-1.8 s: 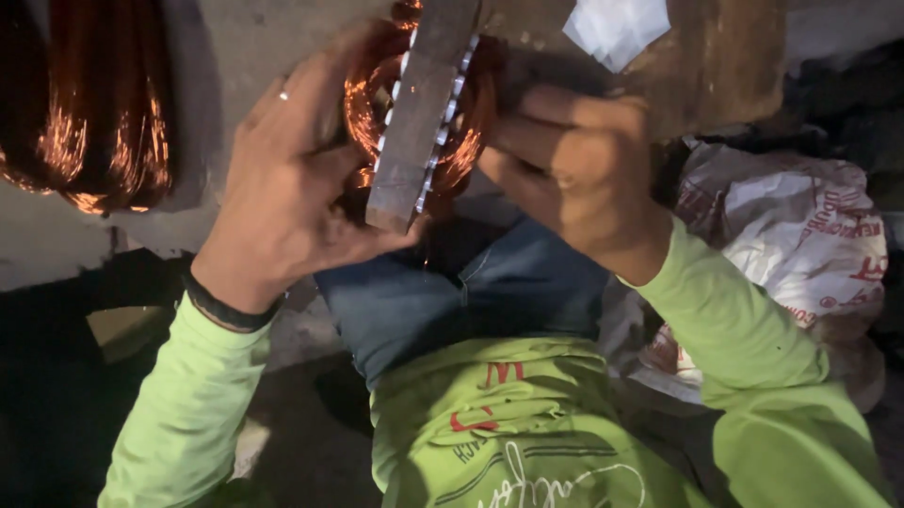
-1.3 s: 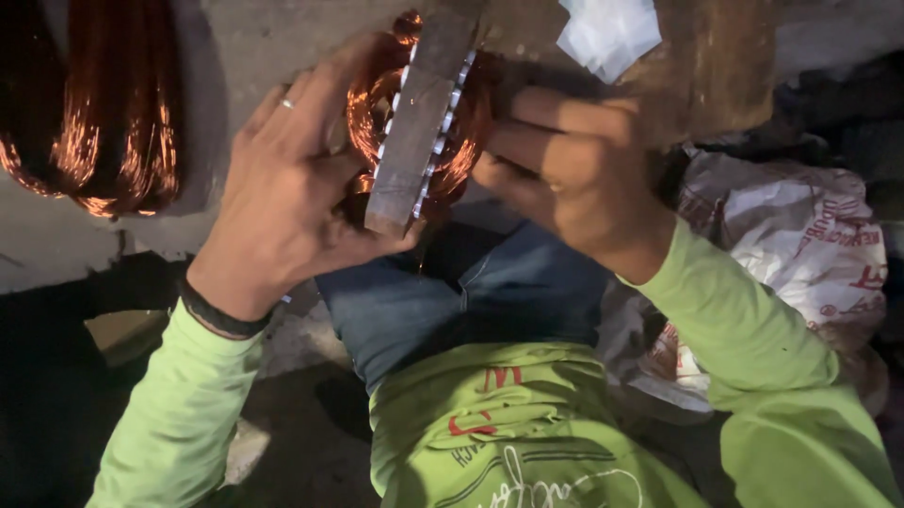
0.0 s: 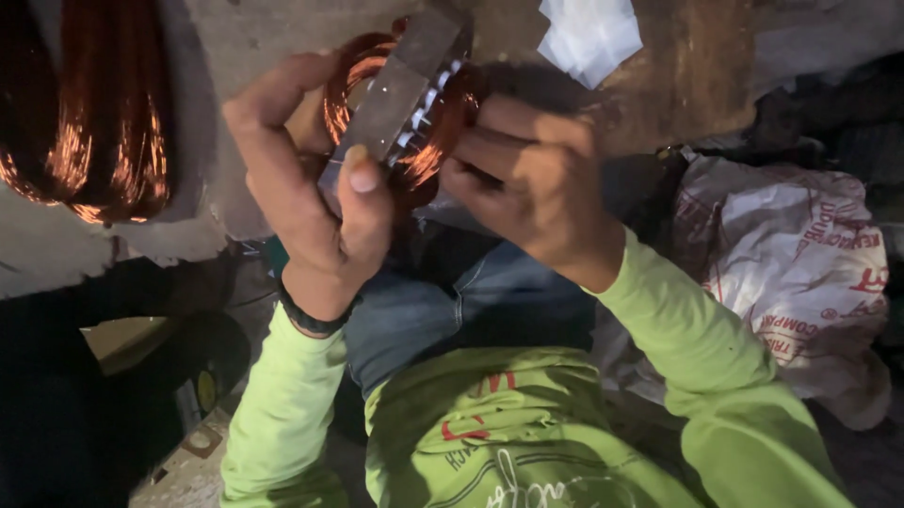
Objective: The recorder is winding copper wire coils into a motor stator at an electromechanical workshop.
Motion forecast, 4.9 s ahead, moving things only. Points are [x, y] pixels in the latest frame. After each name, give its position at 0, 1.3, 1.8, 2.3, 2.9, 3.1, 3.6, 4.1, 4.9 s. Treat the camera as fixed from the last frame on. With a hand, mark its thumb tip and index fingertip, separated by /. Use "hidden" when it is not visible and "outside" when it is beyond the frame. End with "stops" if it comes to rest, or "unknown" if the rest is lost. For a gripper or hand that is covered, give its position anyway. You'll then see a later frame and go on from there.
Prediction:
motor stator with copper windings: [398, 113] [397, 95] [366, 84] [348, 91] [366, 74] [392, 84] [375, 117] [317, 117] [319, 114]
left hand: [370, 161]/[301, 67] [402, 49]/[373, 7] [312, 17]/[331, 21] [292, 6]/[313, 33] [360, 66]/[352, 27] [424, 74]/[388, 13] [406, 124]/[397, 20] [258, 19]/[300, 9] [266, 18]/[299, 24]
right hand: [447, 161]/[443, 134] [504, 170]/[483, 143] [385, 196]/[348, 149] [384, 180]/[359, 142] [450, 174]/[394, 163] [474, 178]/[407, 168] [503, 132]/[485, 82] [420, 207]/[403, 193] [375, 194]/[333, 181]

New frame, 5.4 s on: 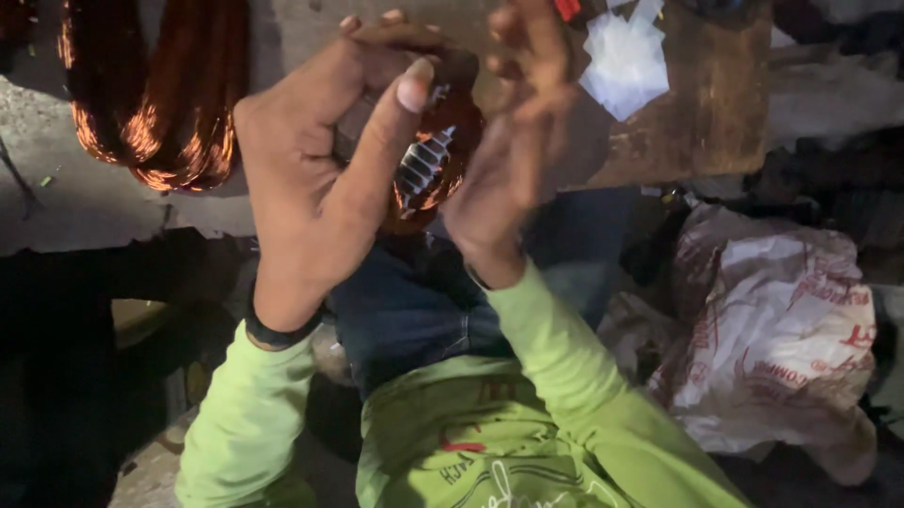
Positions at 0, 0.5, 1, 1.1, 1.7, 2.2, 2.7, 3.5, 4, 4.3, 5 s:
motor stator with copper windings: [417, 130] [431, 99] [421, 76] [422, 76] [423, 112] [408, 128] [433, 91] [423, 124] [414, 128] [411, 130] [401, 134]
red-handled screwdriver: [565, 6] [565, 6] [565, 6] [565, 6] [565, 6] [523, 0] [608, 46] [479, 240] [488, 255] [455, 223] [449, 213]
left hand: [419, 75]/[422, 64] [319, 183]/[298, 98] [464, 201]/[372, 144] [481, 218]/[390, 136] [279, 135]/[268, 64] [393, 145]/[341, 24] [506, 93]/[401, 6] [481, 155]/[382, 17] [440, 162]/[368, 22] [407, 145]/outside [418, 148]/[370, 37]
right hand: [542, 103]/[498, 67] [454, 200]/[458, 158] [460, 208]/[453, 81] [452, 203]/[450, 82] [455, 224]/[463, 166] [506, 14]/outside [625, 15]/[602, 16] [493, 251]/[467, 211] [484, 269]/[470, 223] [463, 243]/[455, 213] [537, 244]/[491, 273]

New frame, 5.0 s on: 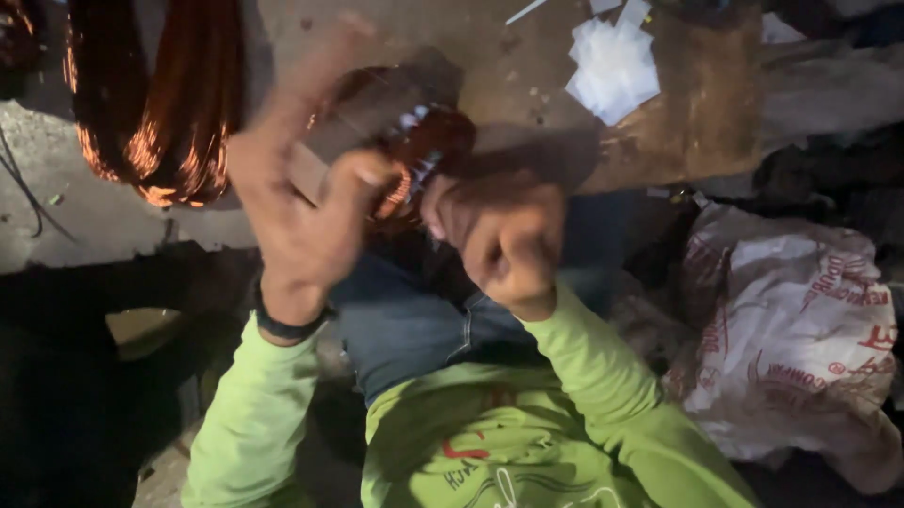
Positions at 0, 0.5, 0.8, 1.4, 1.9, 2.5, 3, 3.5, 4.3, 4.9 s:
motor stator with copper windings: [384, 138] [396, 145] [434, 116] [450, 103] [448, 111] [444, 111] [444, 111] [429, 105] [402, 97] [429, 110]
red-handled screwdriver: [437, 216] [430, 208] [526, 240] [525, 239] [534, 215] [520, 239] [516, 235] [489, 217] [496, 208] [502, 201]
left hand: [398, 153]/[350, 41] [319, 95]/[347, 133] [463, 46]/[451, 24] [538, 53]/[483, 21] [518, 47]/[511, 55] [505, 45]/[488, 31] [512, 24]/[493, 33] [455, 0]/[392, 45] outside/[354, 6] [439, 60]/[405, 15]
right hand: [525, 246]/[482, 276] [473, 301]/[504, 297] [635, 470]/[555, 357] [585, 466]/[548, 353] [670, 348]/[603, 312] [518, 436]/[564, 345] [502, 419]/[562, 332] [506, 404]/[523, 309] [423, 311]/[504, 256] [482, 369]/[565, 308]

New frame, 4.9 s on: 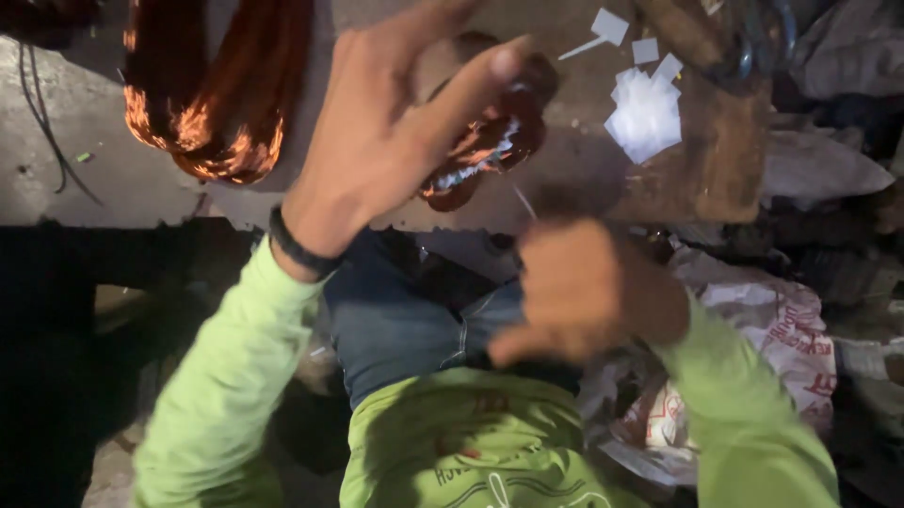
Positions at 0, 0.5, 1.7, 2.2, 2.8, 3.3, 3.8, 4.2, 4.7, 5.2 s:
motor stator with copper windings: [477, 124] [471, 159] [461, 137] [461, 137] [461, 137] [461, 137] [461, 137] [469, 191] [451, 181] [435, 180]
red-handled screwdriver: [531, 214] [537, 24] [515, 39] stops
copper wire coil: hidden hidden hidden hidden [453, 356] [534, 302] [656, 286] [638, 243] [586, 192] [559, 182]
left hand: [515, 79]/[484, 39] [480, 194]/[395, 47] unknown
right hand: [503, 363]/[583, 315] [549, 46]/[559, 66] [661, 254]/[649, 249] [610, 275]/[599, 270] [471, 413]/[451, 310] [568, 412]/[615, 266] [631, 301]/[715, 243] [630, 265]/[693, 201] [572, 200]/[591, 141] [528, 223]/[526, 193]

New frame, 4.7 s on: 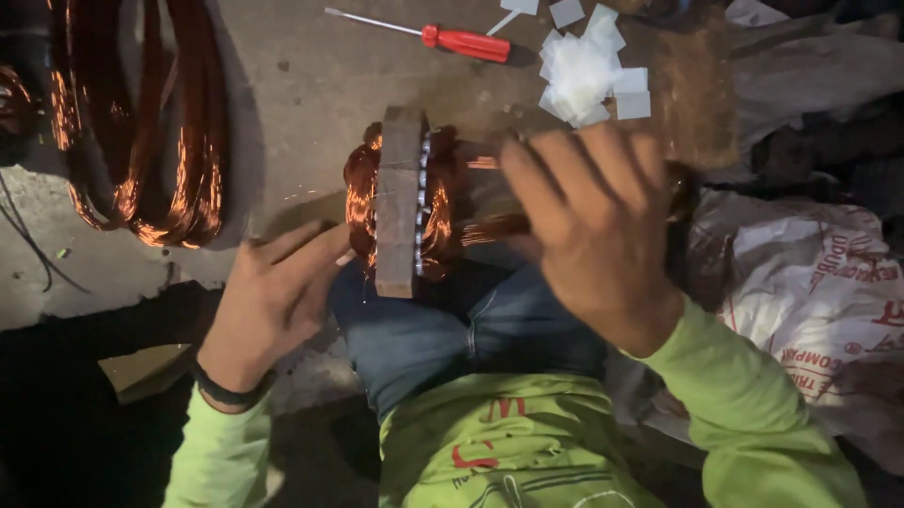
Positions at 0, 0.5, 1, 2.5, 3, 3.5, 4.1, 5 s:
motor stator with copper windings: [401, 202] [387, 203] [383, 211] [380, 211] [380, 214] [373, 198] stops
copper wire coil: [523, 195] [504, 183] [487, 192] [492, 176] [492, 210] [488, 224] [484, 226] [486, 194]
small white insulation paper square: [633, 104] [633, 104] [633, 104] [633, 104] [633, 104] [636, 166] [663, 222] hidden
left hand: [326, 260]/[342, 224] [325, 245]/[346, 219] [323, 231]/[332, 192] [358, 227]/[356, 199] [367, 296]/[334, 278] [388, 275]/[340, 243] [385, 275]/[361, 233] [384, 272]/[370, 224]
right hand: [514, 204]/[511, 142] [475, 237]/[463, 208] [474, 219]/[463, 189] [453, 207]/[458, 184] [628, 283]/[622, 281] [637, 193]/[630, 182] [685, 212]/[681, 209] [458, 214]/[445, 185]

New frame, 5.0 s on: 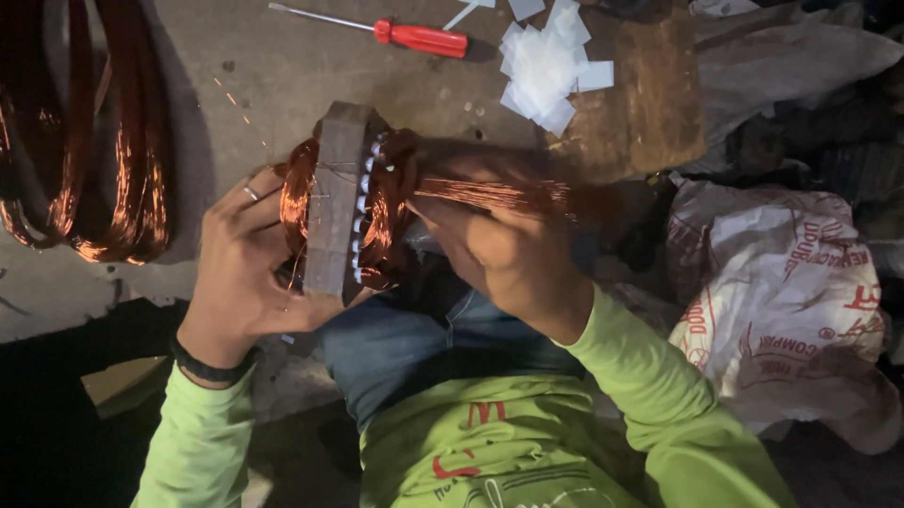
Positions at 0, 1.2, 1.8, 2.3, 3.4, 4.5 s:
motor stator with copper windings: [340, 202] [341, 208] [348, 201] [346, 204] [340, 211] [309, 149]
copper wire coil: [459, 192] [464, 194] [463, 189] [466, 173] [460, 190] [409, 195]
left hand: [359, 277]/[341, 228] [358, 289]/[324, 240] [358, 282]/[328, 235] [360, 285]/[341, 229] [358, 293]/[313, 173] [273, 144]/[211, 76]
right hand: [431, 214]/[413, 185] [412, 215]/[401, 187] [423, 213]/[412, 191] [435, 195]/[422, 180] [453, 240]/[404, 212] [431, 169]/[424, 147]

